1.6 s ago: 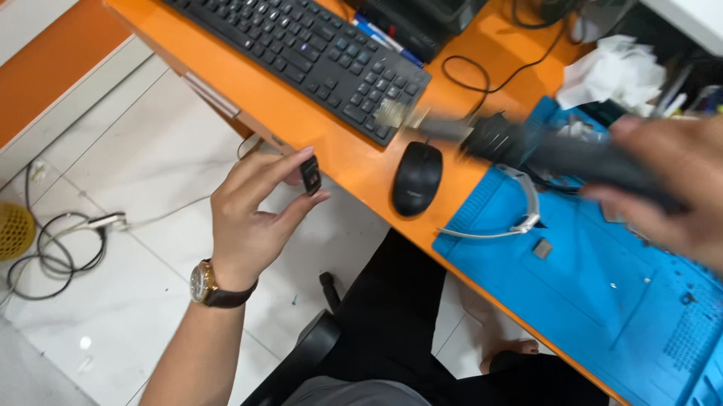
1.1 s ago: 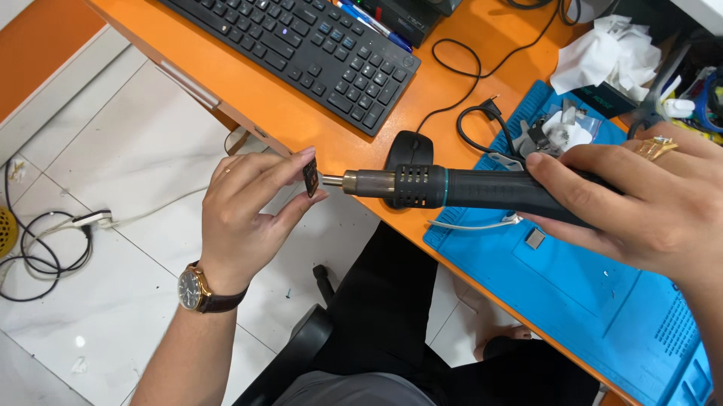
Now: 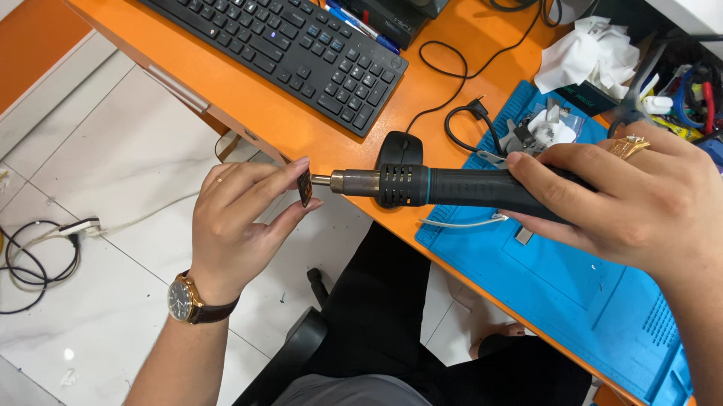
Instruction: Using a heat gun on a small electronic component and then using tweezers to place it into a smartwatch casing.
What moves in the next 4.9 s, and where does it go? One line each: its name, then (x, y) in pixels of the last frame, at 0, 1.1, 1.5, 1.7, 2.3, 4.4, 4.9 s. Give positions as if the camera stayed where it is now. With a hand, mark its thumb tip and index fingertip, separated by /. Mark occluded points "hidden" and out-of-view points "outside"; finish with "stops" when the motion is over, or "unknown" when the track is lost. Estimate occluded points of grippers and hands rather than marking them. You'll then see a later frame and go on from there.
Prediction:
black heat gun: (465, 187) (458, 216) (462, 208) (467, 191) (465, 185) hidden hidden
small black smartwatch screen module: (305, 187) (280, 164) (289, 169) (307, 182) (307, 184) (434, 262) (532, 281)
left hand: (318, 207)/(303, 172) (306, 180)/(277, 144) (312, 187)/(288, 153) (324, 205)/(308, 170) (323, 205)/(307, 170) (444, 300)/(446, 243) (535, 312)/(557, 271)
right hand: (507, 220)/(521, 168) (497, 234)/(504, 196) (507, 228)/(515, 187) (506, 220)/(519, 171) (501, 212)/(517, 165) (613, 115)/(602, 95) unknown

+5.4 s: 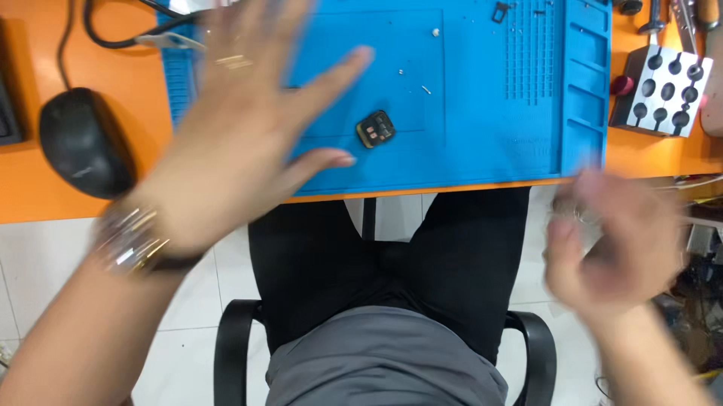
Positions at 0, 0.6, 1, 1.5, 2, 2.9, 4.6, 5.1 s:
silver smartwatch casing with pale strap: (237, 89) (237, 89) (237, 89) (235, 89) (224, 285) (424, 335) (303, 253) (321, 222)
left hand: (346, 155)/(366, 58) (213, 290)/(199, 267) (241, 170)/(187, 89) (246, 137)/(223, 58) (198, 275)/(250, 241) (431, 352)/(415, 323) (317, 292)/(297, 228) (321, 238)/(305, 213)
right hand: (561, 217)/(575, 176) (513, 268)/(570, 226) (572, 311)/(608, 262) (321, 284)/(343, 322) (445, 272)/(416, 272) (467, 301)/(432, 297) unknown

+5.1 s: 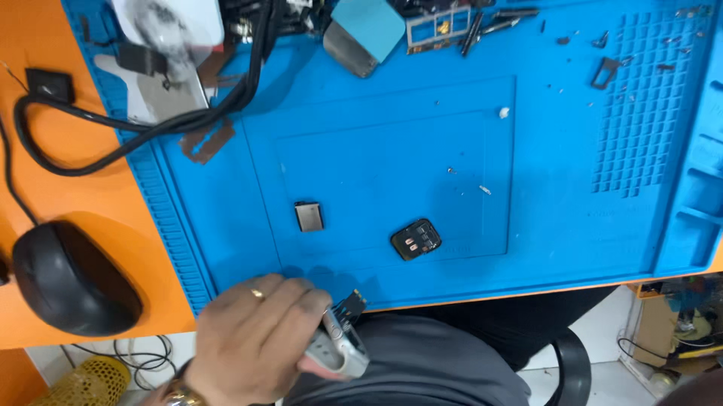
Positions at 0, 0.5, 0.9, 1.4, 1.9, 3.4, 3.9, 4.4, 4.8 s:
silver smartwatch casing with pale strap: (342, 343) (357, 362) (350, 278) (296, 371) outside (365, 257) (377, 253) (378, 252) (381, 247)
metal tweezers: hidden (598, 322) (475, 322) (454, 358) (431, 390) (488, 344) (451, 316) (433, 301) (430, 296)
left hand: (345, 381)/(322, 308) (328, 336)/(346, 311) (336, 292)/(319, 284) (284, 360)/(288, 317) (324, 405)/(325, 342) (353, 264)/(309, 272) (351, 248)/(323, 266) (357, 247)/(327, 264) (361, 245)/(329, 263)

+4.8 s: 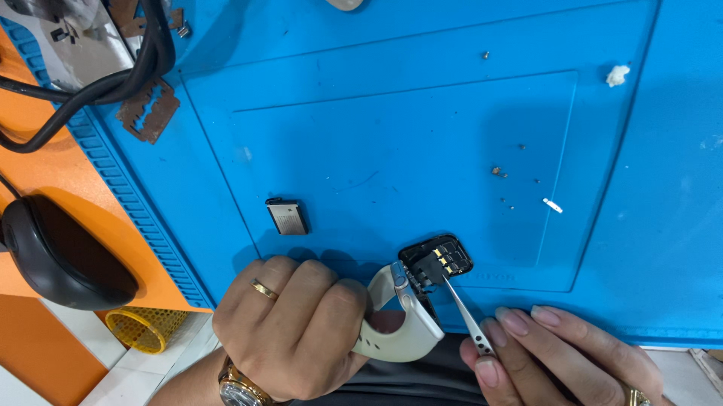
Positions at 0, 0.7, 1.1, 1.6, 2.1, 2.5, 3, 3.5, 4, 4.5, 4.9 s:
silver smartwatch casing with pale strap: (413, 306) (414, 298) (412, 301) (415, 296) (411, 301) (409, 299) (409, 295) (410, 295) (408, 301) (366, 349) (380, 363)
metal tweezers: (474, 330) (483, 334) (649, 320) (579, 281) (567, 275) (563, 275) (562, 274) (559, 275) (553, 281) (552, 271) (606, 332)
left hand: (386, 310)/(350, 309) (401, 313)/(350, 306) (399, 319)/(350, 306) (394, 330)/(347, 311) (391, 330)/(344, 313) (393, 330)/(343, 313) (390, 328)/(340, 314) (394, 321)/(336, 317) (386, 327)/(331, 323) (340, 381)/(308, 364) (344, 346)/outside
right hand: (462, 375)/(480, 362) (473, 386)/(490, 358) (500, 348)/(503, 296) outside/(453, 248) outside/(453, 252) outside/(450, 256) outside/(448, 258) outside/(447, 259) (454, 350)/(443, 258) (476, 308)/(452, 245) (471, 360)/(461, 288)

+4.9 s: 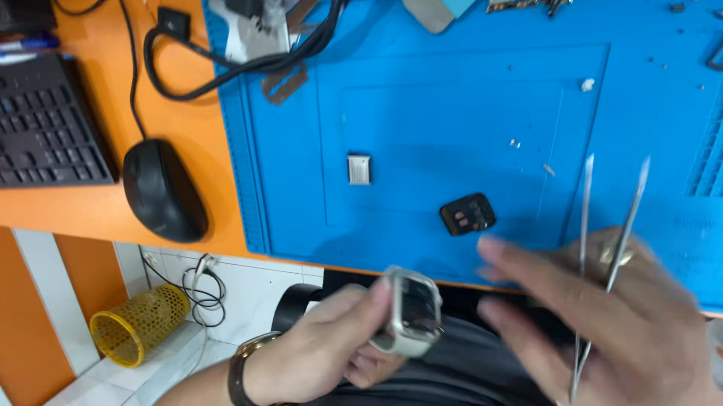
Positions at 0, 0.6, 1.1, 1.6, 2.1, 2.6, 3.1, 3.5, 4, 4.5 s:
silver smartwatch casing with pale strap: (412, 309) outside outside (415, 278) (435, 247) (433, 246) (426, 242) (434, 248) (395, 278) (390, 297)
metal tweezers: (596, 282) (520, 375) (509, 358) (617, 354) (593, 352) (621, 362) (577, 359) (574, 341) (602, 339) (532, 246)
left hand: (386, 288)/(373, 356) outside/(438, 355) outside/(403, 390) (418, 307)/(350, 323) (443, 273)/(384, 294) (448, 278)/(388, 291) (448, 264)/(389, 286) (440, 263)/(381, 292) (374, 302)/(347, 299) (368, 335)/(358, 311)
right hand: (487, 318)/(486, 246) outside/(433, 395) outside/(424, 372) (602, 354)/(588, 335) outside/(566, 363) (596, 366)/(606, 341) (531, 342)/(547, 301) (534, 320)/(548, 280) (535, 288)/(547, 267) (504, 262)/(481, 177)

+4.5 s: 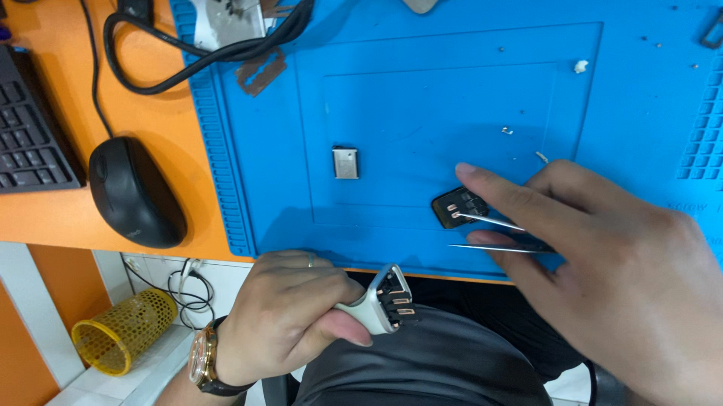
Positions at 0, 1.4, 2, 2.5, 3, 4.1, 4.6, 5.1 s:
silver smartwatch casing with pale strap: (384, 299) (392, 293) (401, 262) (425, 325) (441, 345) (447, 354) (437, 341) (361, 301)
metal tweezers: (525, 239) (566, 265) (580, 310) (584, 369) (569, 352) (554, 354) (564, 340) (582, 391)
left hand: (363, 340)/(352, 314) (365, 295)/(354, 271) (351, 280)/(371, 238) (406, 309)/(369, 304) (422, 320)/(392, 324) outside/(390, 357) (390, 392)/(384, 355) (340, 336)/(338, 312)
right hand: (498, 256)/(472, 171) (500, 263)/(496, 190) (506, 269)/(505, 230) (497, 334)/(487, 263) (473, 340)/(456, 303) (471, 320)/(457, 312) (501, 317)/(464, 291) (533, 328)/(507, 303)

